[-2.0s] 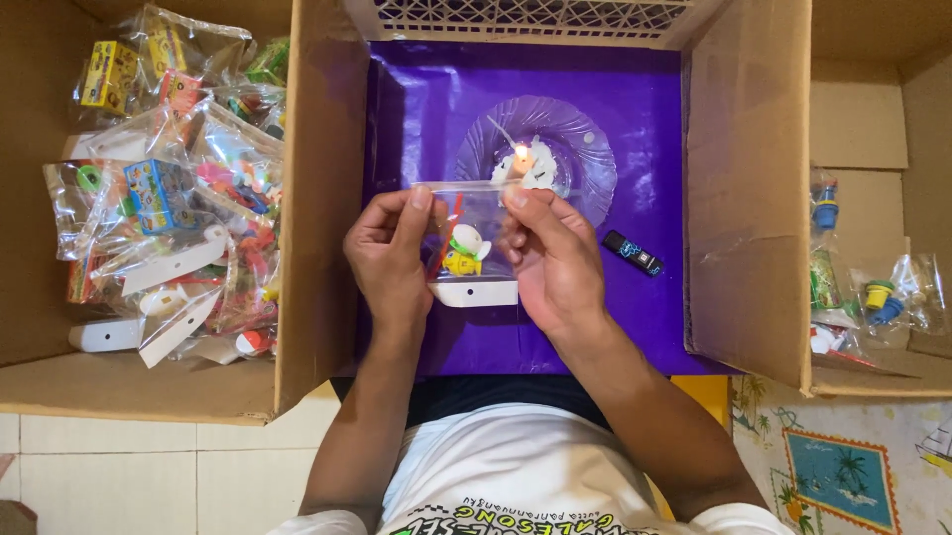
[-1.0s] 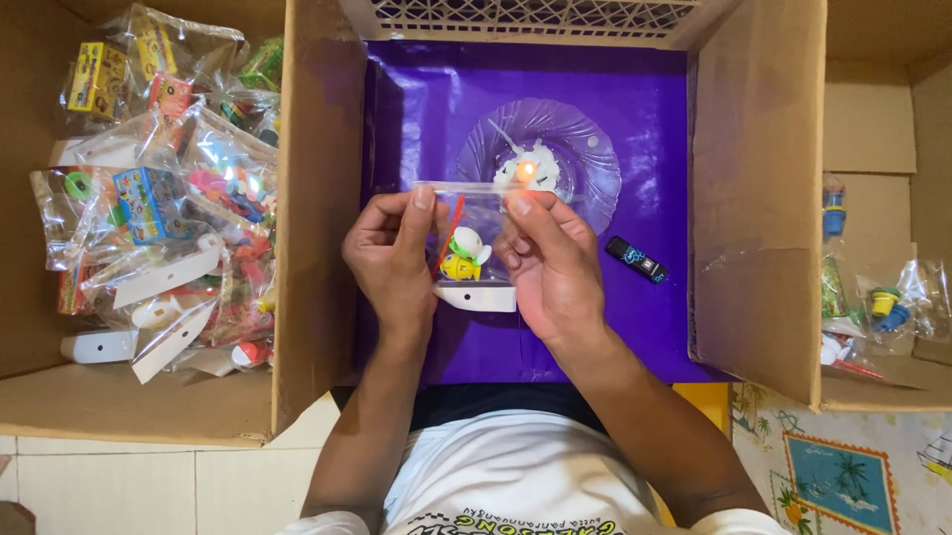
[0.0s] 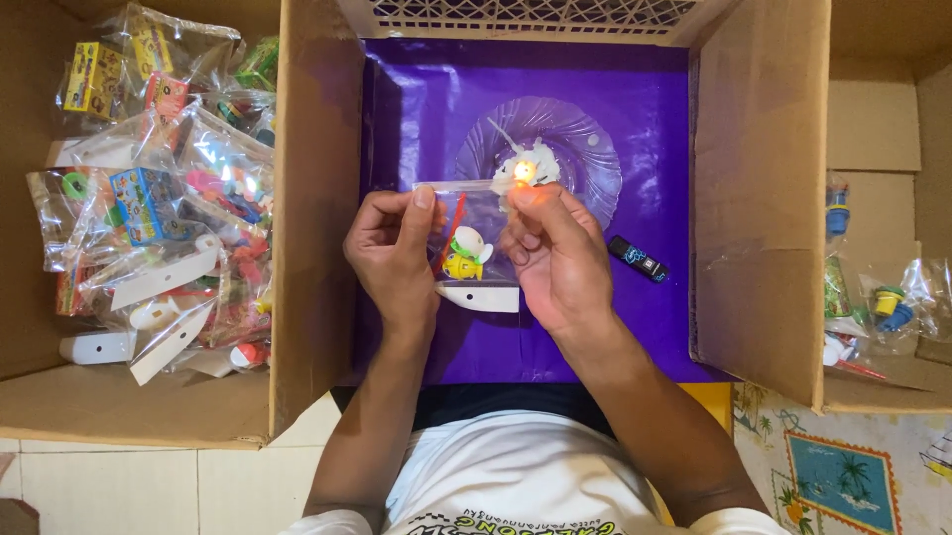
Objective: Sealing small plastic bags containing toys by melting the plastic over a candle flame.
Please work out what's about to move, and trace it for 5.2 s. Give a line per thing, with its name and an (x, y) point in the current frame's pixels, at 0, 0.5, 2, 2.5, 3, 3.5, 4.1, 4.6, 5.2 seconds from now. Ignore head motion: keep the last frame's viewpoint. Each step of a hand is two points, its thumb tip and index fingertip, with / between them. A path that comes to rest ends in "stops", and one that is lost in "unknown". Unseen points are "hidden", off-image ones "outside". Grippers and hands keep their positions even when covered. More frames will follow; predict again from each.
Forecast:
clear plastic bag with yellow and white toy: (474, 248) (477, 247) (506, 244) (512, 245) (522, 246) (531, 246) (547, 247) (557, 251) (559, 253)
left hand: (429, 187)/(426, 200) (434, 184)/(431, 197) (473, 181)/(465, 189) (480, 181)/(474, 192) (493, 183)/(487, 192) (504, 183)/(497, 192) (522, 185)/(511, 190) (536, 188)/(527, 195) (542, 190)/(533, 199)
right hand: (516, 197)/(533, 213) (520, 194)/(540, 213) (554, 194)/(563, 206) (559, 195)/(571, 208) (573, 200)/(581, 208) (583, 199)/(592, 212) (601, 202)/(605, 211) (613, 210)/(620, 221) (618, 213)/(631, 229)

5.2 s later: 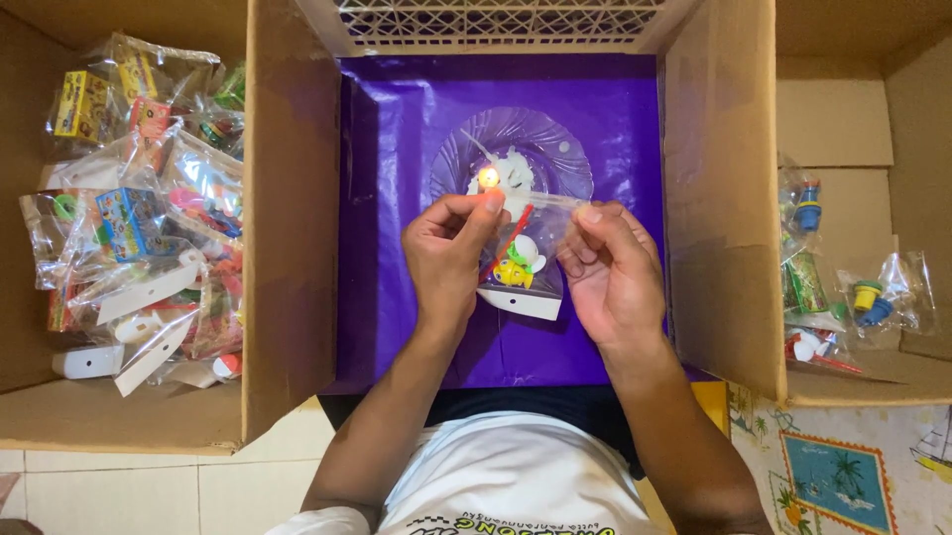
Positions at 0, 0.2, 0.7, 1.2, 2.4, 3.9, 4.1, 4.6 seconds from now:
clear plastic bag with yellow and white toy: (527, 256) (523, 254) (528, 254) (515, 252) (493, 250) (490, 249) (486, 248) (473, 247)
left hand: (506, 195)/(500, 204) (502, 195)/(498, 204) (508, 195)/(503, 203) (494, 193)/(490, 200) (468, 192)/(466, 195) (463, 190)/(462, 193) (457, 190)/(456, 192) (444, 189)/(444, 195)
right hand: (582, 215)/(594, 230) (579, 214)/(589, 228) (586, 214)/(594, 230) (572, 212)/(585, 228) (548, 207)/(559, 219) (541, 205)/(554, 217) (536, 205)/(549, 215) (523, 201)/(532, 211)

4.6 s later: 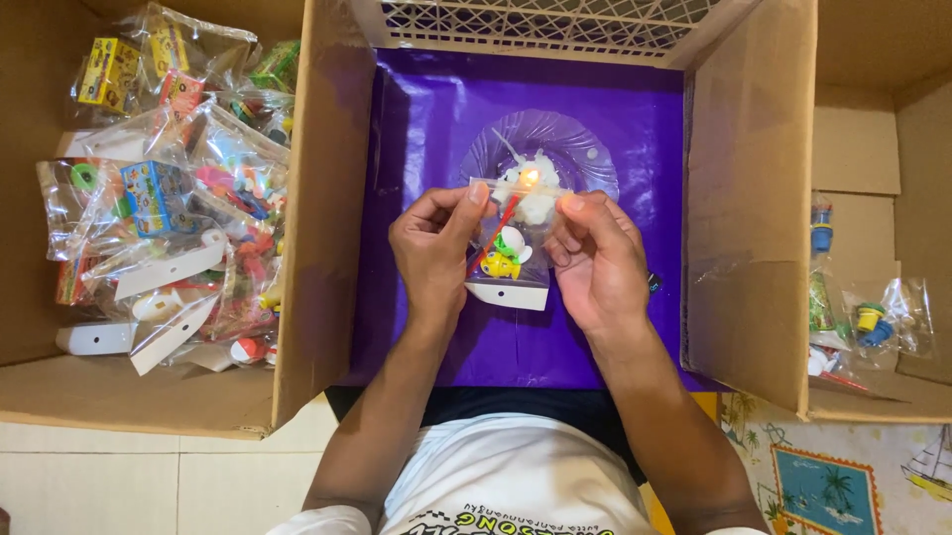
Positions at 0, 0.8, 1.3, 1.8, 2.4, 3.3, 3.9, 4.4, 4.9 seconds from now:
clear plastic bag with yellow and white toy: (510, 245) (499, 245) (488, 245) (481, 245) (494, 247) (521, 246) (531, 251) (541, 255) (547, 256)
left hand: (488, 185)/(484, 191) (470, 187)/(469, 195) (457, 188)/(457, 195) (450, 188)/(451, 196) (467, 190)/(466, 197) (500, 187)/(495, 192) (517, 188)/(509, 191) (528, 195)/(521, 195) (537, 196)/(528, 196)
right hand: (564, 202)/(571, 213) (550, 201)/(552, 209) (539, 202)/(543, 212) (530, 202)/(536, 215) (546, 205)/(549, 218) (575, 208)/(577, 218) (587, 212)/(593, 226) (598, 217)/(605, 234) (606, 220)/(608, 232)

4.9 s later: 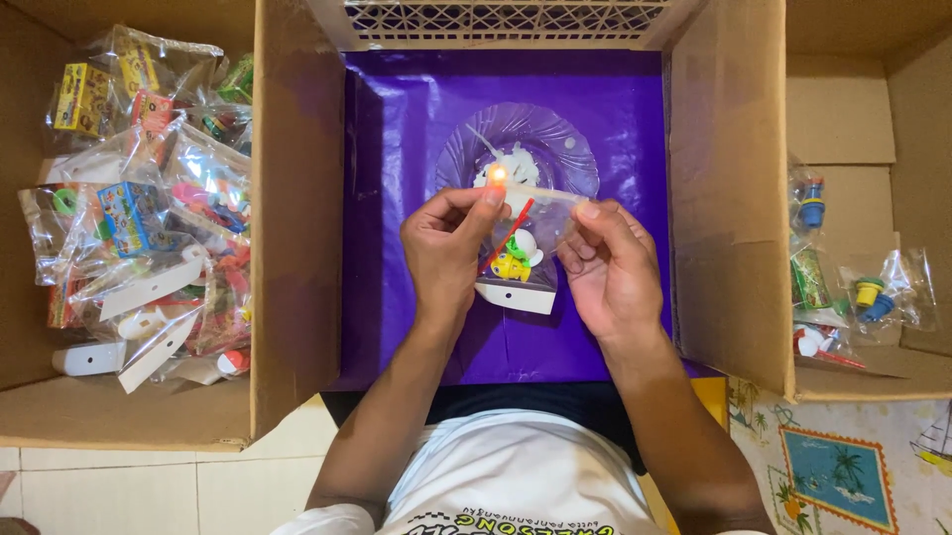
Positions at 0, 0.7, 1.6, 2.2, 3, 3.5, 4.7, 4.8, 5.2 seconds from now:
clear plastic bag with yellow and white toy: (522, 250) (527, 252) (537, 285) (524, 310) (520, 307) (520, 302) (522, 315) (523, 322) (519, 336)
left hand: (506, 190)/(500, 190) (514, 192)/(508, 194) (530, 285)/(517, 239) (512, 291)/(503, 276) (518, 299)/(514, 289) (508, 300)/(502, 281) (513, 329)/(432, 222) (519, 324)/(508, 281) (510, 316)/(514, 294)
right hand: (580, 210)/(583, 222) (589, 215)/(597, 232) (589, 275)/(596, 285) (555, 332)/(558, 267) (523, 297)/(528, 287) (536, 288)/(538, 278) (568, 302)/(561, 306) (559, 307)/(556, 311) (538, 320)/(540, 298)

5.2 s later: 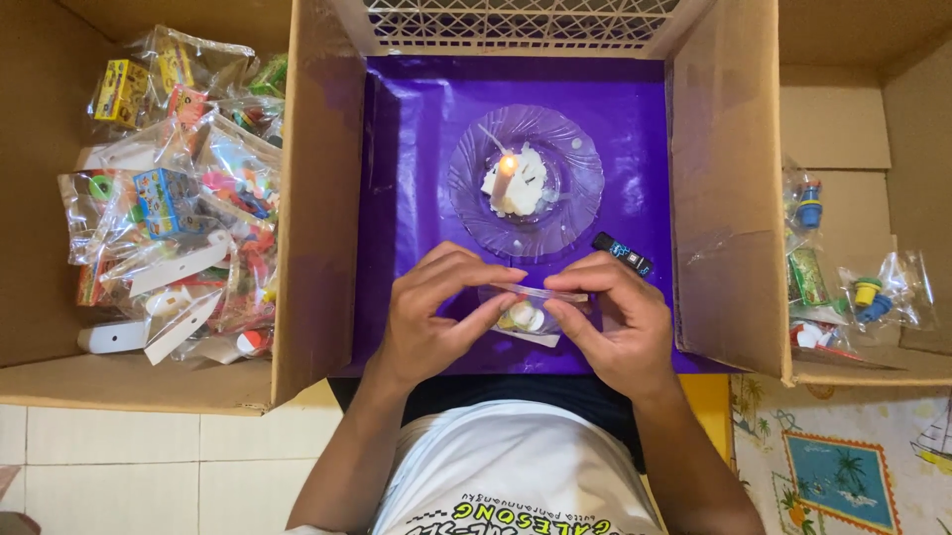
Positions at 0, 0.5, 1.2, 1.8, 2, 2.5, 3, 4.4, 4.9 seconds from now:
clear plastic bag with yellow and white toy: (528, 314) (509, 311) (457, 315) (457, 319) (467, 307) (479, 315) (475, 306) (478, 254) (473, 240)
left hand: (520, 294)/(524, 272) (501, 291)/(505, 281) (447, 300)/(445, 292) (455, 303)/(448, 300) (460, 305)/(447, 299) (462, 285)/(456, 284) (467, 284)/(454, 281) (443, 219)/(440, 201) (439, 204)/(435, 200)
right hand: (546, 300)/(548, 280) (533, 289)/(530, 283) (478, 290)/(474, 287) (474, 297)/(473, 299) (486, 300)/(494, 298) (537, 280)/(540, 281) (523, 292)/(522, 276) (526, 210)/(530, 206) (518, 191)/(521, 192)

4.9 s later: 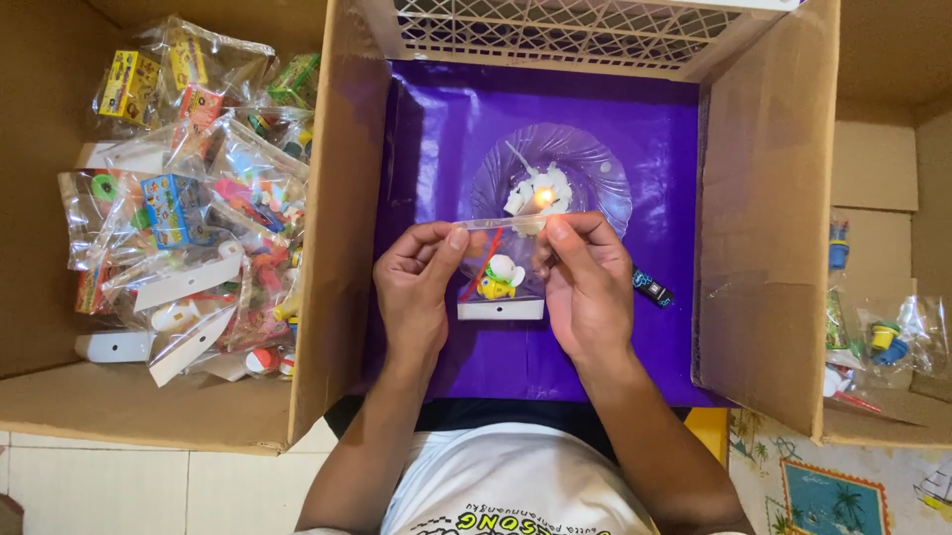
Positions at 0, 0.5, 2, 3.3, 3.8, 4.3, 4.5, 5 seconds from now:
clear plastic bag with yellow and white toy: (501, 270) (496, 268) (520, 261) (546, 267) (556, 274) (552, 295) (533, 318) (495, 370)
left hand: (468, 231)/(463, 225) (459, 227)/(452, 222) (485, 218)/(479, 214) (528, 209)/(521, 202) (546, 210)/(536, 205) (546, 253)/(534, 245) (536, 282)/(524, 267) (489, 350)/(484, 337)
right hand: (553, 223)/(555, 223) (545, 219)/(548, 222) (570, 214)/(571, 219) (610, 221)/(610, 225) (622, 238)/(622, 242) (642, 292)/(629, 261) (577, 292)/(569, 284) (499, 370)/(509, 335)

